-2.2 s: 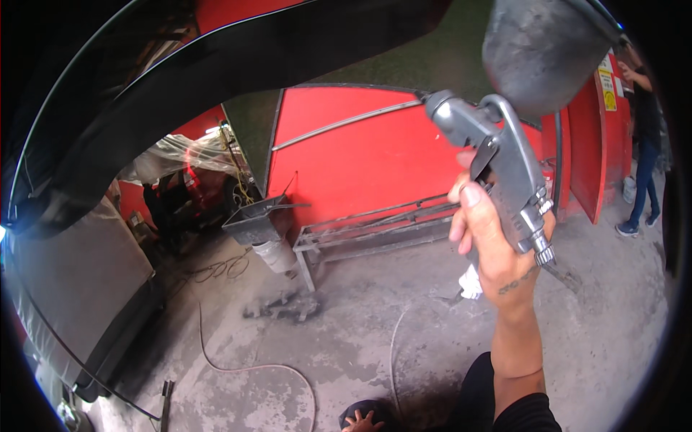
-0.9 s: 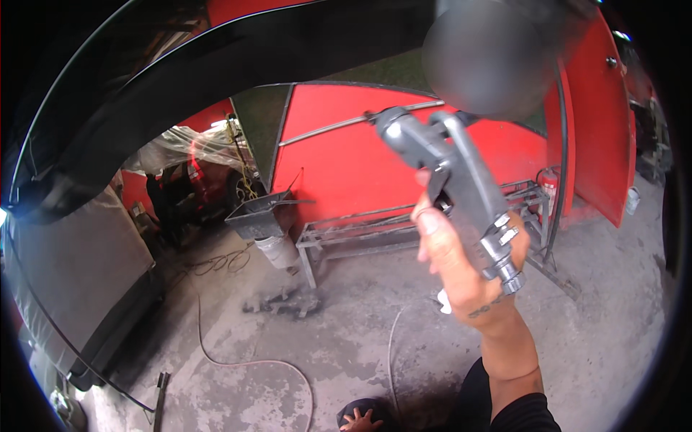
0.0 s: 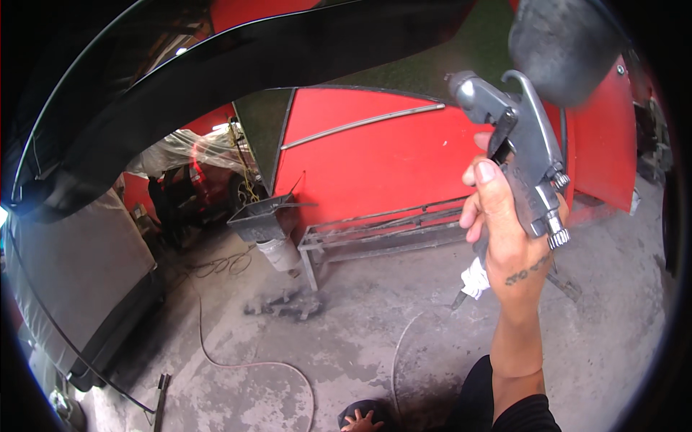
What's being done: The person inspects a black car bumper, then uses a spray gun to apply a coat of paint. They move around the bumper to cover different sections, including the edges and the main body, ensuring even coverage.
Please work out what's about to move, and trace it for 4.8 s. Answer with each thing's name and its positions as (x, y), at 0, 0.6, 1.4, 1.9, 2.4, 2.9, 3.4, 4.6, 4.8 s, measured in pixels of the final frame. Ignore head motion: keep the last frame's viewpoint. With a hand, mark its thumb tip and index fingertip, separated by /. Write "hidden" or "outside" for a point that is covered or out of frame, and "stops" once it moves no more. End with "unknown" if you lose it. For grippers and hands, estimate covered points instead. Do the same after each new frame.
metal spray gun with paint cup: (523, 124) (503, 138) (502, 148) (503, 155) (470, 177) (448, 185) (438, 270) (442, 308) (450, 305)
left hand: (382, 423)/(369, 409) (380, 423)/(368, 409) (379, 423)/(366, 408) (379, 424)/(366, 410) (378, 425)/(366, 410) (380, 424)/(366, 410) (371, 422)/(355, 410) (389, 415)/(391, 418) (386, 412)/(387, 413)
right hand: (477, 167)/(473, 147) (466, 184)/(465, 165) (463, 192)/(464, 184) (471, 193)/(470, 171) (452, 217)/(452, 197) (434, 231)/(432, 207) (438, 307)/(441, 290) (436, 339)/(439, 326) (440, 336)/(443, 324)

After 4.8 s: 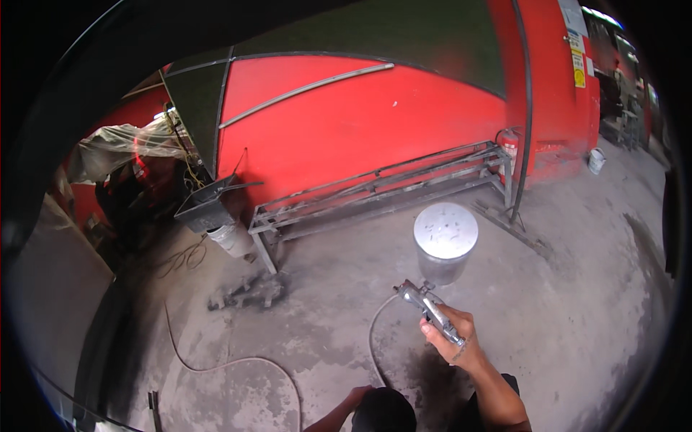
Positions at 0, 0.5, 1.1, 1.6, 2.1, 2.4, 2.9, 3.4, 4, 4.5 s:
metal spray gun with paint cup: (431, 289) (461, 269) (479, 250) (504, 236) (479, 223) (501, 205) (544, 78) (509, 145) (559, 145) (565, 118)
left hand: (375, 393)/(376, 394) (394, 391)/(392, 380) (390, 397)/(382, 381) (389, 394)/(381, 380) (396, 393)/(388, 380) (395, 394)/(387, 381) (390, 392)/(381, 379) unknown
right hand: (425, 327)/(426, 312) (441, 316)/(443, 303) (469, 306)/(469, 277) (480, 297)/(471, 275) (468, 289)/(457, 245) (475, 277)/(462, 227) (496, 148)/(480, 112) (460, 252)/(458, 178) (528, 234)/(500, 167) (529, 203)/(498, 155)

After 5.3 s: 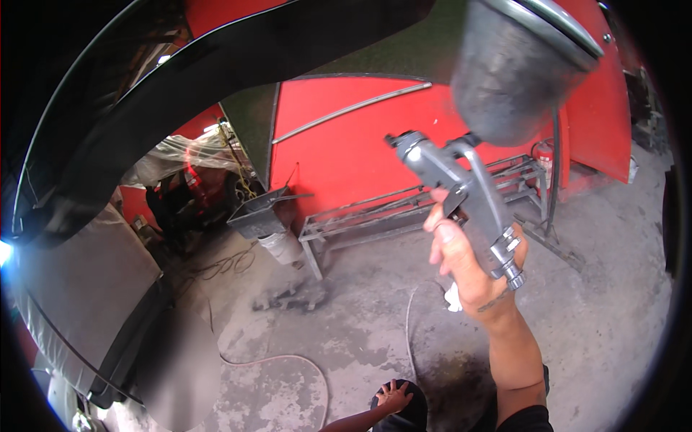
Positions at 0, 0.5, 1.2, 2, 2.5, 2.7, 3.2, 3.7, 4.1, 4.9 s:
metal spray gun with paint cup: (465, 178) (466, 167) (454, 175) (459, 174) (489, 173) (466, 179) (495, 156) (470, 171) (466, 154) (455, 142)
right hand: (438, 227)/(440, 202) (439, 207)/(439, 186) (437, 220)/(439, 198) (434, 218)/(440, 199) (454, 213)/(456, 195) (437, 222)/(443, 204) (458, 201)/(461, 176) (441, 218)/(445, 188) (439, 206)/(443, 183) (437, 195)/(434, 161)

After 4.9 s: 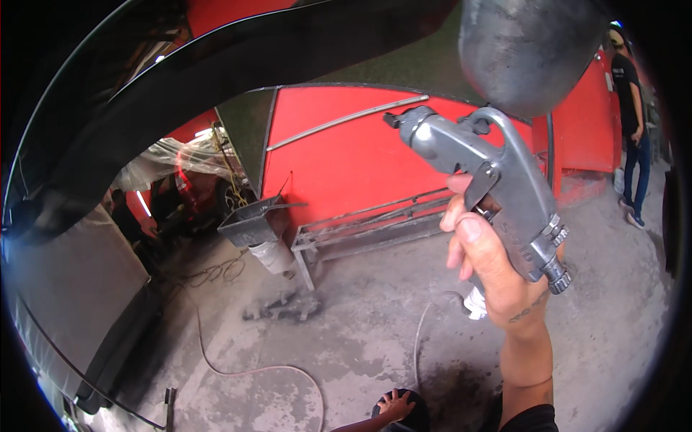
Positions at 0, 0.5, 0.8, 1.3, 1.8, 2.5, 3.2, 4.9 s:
metal spray gun with paint cup: (489, 160) (476, 101) (524, 108) (451, 128) (552, 114) (523, 117) (517, 173) (444, 225)
left hand: (415, 404)/(409, 391) (416, 403)/(409, 390) (415, 403)/(408, 390) (413, 403)/(407, 390) (412, 403)/(406, 390) (409, 404)/(403, 391) (404, 406)/(398, 393) (390, 409)/(378, 398)
right hand: (472, 210)/(464, 176) (461, 169)/(452, 144) (491, 172)/(481, 144) (432, 200)/(423, 163) (513, 157)/(503, 143) (493, 178)/(481, 156) (489, 211)/(486, 192) (460, 261)/(457, 247)

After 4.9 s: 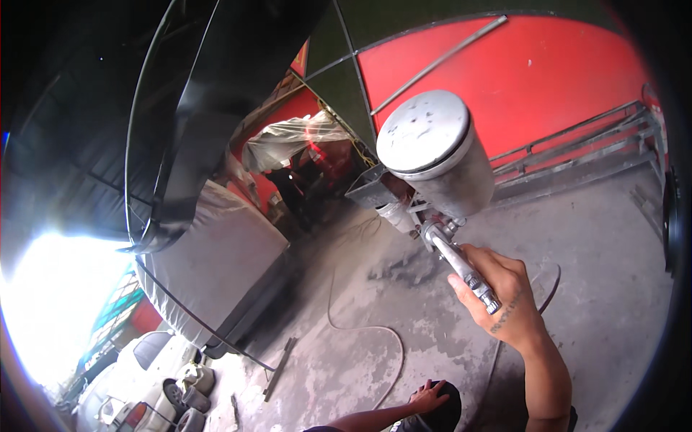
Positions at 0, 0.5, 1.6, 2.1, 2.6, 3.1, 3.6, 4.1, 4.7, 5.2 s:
metal spray gun with paint cup: (441, 221) (442, 264) hidden hidden hidden hidden (46, 87) hidden hidden hidden
black car bumper: (232, 81) (232, 81) (232, 81) (214, 161) (206, 164) (204, 164) (228, 154) (206, 131) (190, 124) (188, 114)
left hand: (446, 399)/(444, 383) (439, 428)/(455, 419) (303, 257)/(321, 255) (247, 176)/(238, 166) (237, 154)/(228, 158) (235, 159)/(230, 165) (255, 197)/(255, 191) (219, 204)/(237, 188) (200, 203)/(218, 180) (193, 198)/(207, 177)
right hand: (457, 277)/(463, 255) (449, 305)/(454, 279) unknown

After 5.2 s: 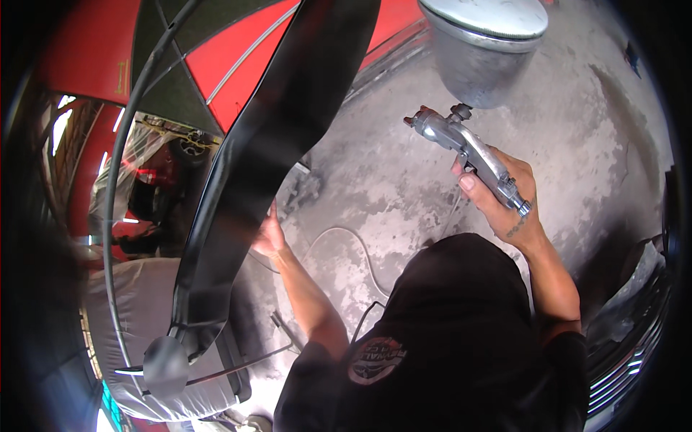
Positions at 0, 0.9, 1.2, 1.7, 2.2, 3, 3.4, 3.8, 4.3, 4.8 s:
metal spray gun with paint cup: (461, 127) (463, 130) (458, 129) (456, 120) (459, 118) (445, 113) (439, 136) (470, 124) (473, 156) (464, 186)
black car bumper: (270, 146) (269, 142) (268, 141) (261, 140) (254, 139) (262, 148) stops
left hand: (236, 229)/(233, 205) (236, 234)/(233, 208) (236, 234)/(233, 209) (240, 234)/(236, 213) (243, 231)/(246, 225) (238, 230)/(233, 207) (237, 229)/(233, 206) (236, 227)/(233, 204) (233, 224)/(232, 200) (232, 223)/(232, 199)
right hand: (463, 182)/(459, 152) (473, 181)/(469, 152) (469, 181)/(466, 153) (469, 171)/(459, 142) (471, 167)/(462, 141) (458, 162)/(452, 141) (459, 194)/(454, 165) (476, 194)/(472, 161) (482, 217)/(480, 192) (478, 244)/(473, 209)

